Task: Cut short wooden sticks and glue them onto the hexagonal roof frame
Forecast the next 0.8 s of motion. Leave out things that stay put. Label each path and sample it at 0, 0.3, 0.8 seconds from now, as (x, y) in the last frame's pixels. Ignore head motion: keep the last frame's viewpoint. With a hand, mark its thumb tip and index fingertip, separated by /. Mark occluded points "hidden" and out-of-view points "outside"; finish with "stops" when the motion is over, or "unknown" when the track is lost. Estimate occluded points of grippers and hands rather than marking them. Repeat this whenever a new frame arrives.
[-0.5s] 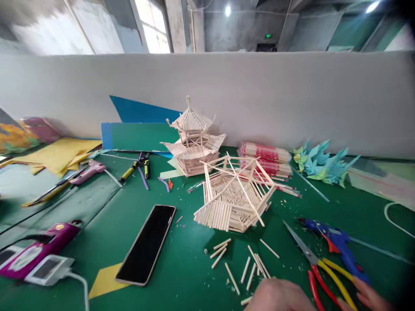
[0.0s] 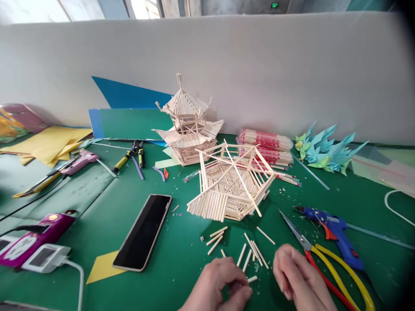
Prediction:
left hand: (250, 287)/(250, 296) (219, 261)/(223, 260) (226, 239)/(230, 244)
right hand: (278, 251)/(281, 281) (270, 248)/(268, 235) (286, 242)/(286, 234)

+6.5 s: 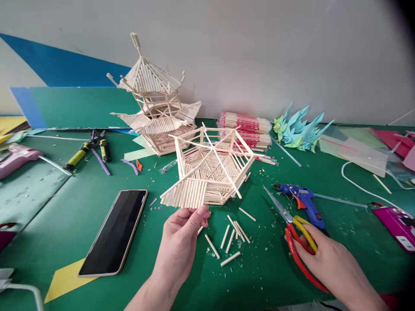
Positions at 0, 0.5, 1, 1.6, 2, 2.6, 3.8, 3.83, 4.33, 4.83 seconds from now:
short wooden stick: hidden hidden hidden (239, 220) (228, 219) (222, 221) (205, 200) stops
left hand: (207, 208)/(207, 214) (206, 214)/(208, 212) (203, 205)/(207, 211) (213, 233)/(212, 246) (215, 240)/(216, 250) (221, 230)/(224, 245) (196, 210)/(202, 219) (196, 210)/(202, 219) (200, 207)/(205, 218) (200, 209)/(204, 221)
right hand: (292, 242)/(295, 228) (250, 231)/(253, 239) (235, 218)/(234, 223) (243, 212)/(244, 217) (238, 218)/(229, 222) (223, 214)/(221, 213) (204, 193)/(210, 208) stops

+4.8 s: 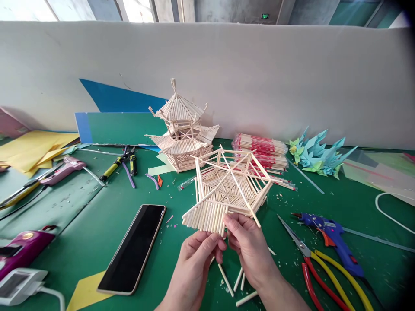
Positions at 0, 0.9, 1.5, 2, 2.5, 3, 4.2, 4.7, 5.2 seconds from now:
scissors with red and yellow handles: (311, 258) (311, 258) (311, 258) (319, 259) (306, 281) (289, 308) outside outside outside
short wooden stick: (225, 223) (239, 282) (261, 296) (252, 279) (244, 269) (245, 272) (244, 280) stops
left hand: (221, 234)/(225, 247) (239, 306)/(252, 306) outside (257, 275)/(266, 287) (247, 265)/(258, 279) (248, 275)/(259, 286) (247, 285)/(255, 306) (247, 286)/(260, 292) (248, 286)/(262, 297)
right hand: (225, 215)/(227, 231) (240, 268)/(245, 282) (301, 282)/(297, 278) (340, 282)/(334, 270) unknown

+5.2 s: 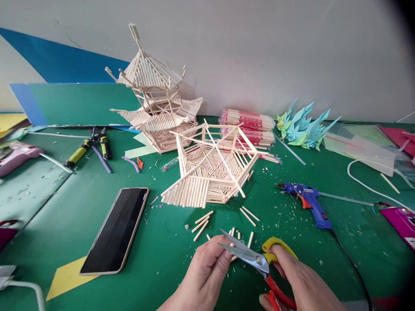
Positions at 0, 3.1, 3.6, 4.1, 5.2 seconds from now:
scissors with red and yellow handles: (266, 267) (266, 269) (267, 270) (268, 272) (292, 229)
short wooden stick: (230, 247) (234, 250) (237, 254) hidden (239, 251)
left hand: (231, 252)/(244, 258) (237, 253)/(245, 267) (240, 253)/(249, 271) (246, 264)/(252, 293) (243, 254)/(244, 256)

